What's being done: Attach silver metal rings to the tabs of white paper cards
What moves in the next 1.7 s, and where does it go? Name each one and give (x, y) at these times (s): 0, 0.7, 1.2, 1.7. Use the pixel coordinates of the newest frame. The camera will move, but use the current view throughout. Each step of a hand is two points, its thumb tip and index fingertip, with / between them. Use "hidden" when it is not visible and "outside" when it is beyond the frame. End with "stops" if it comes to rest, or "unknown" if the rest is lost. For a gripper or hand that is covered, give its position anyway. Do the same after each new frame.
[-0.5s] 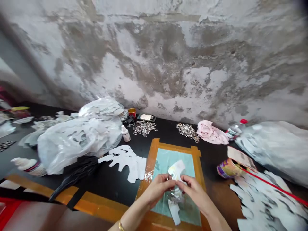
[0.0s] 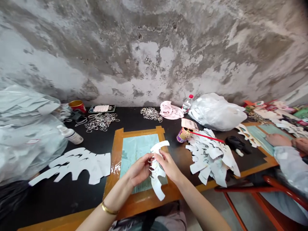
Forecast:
white paper card with metal rings: (157, 169) (157, 160) (152, 156) (166, 161)
left hand: (155, 155)/(154, 160) (158, 157)/(156, 160) (153, 157)/(153, 160) (161, 153)/(167, 161)
right hand: (154, 155)/(156, 160) (160, 148)/(163, 156) (153, 151)/(158, 159) (169, 149)/(171, 158)

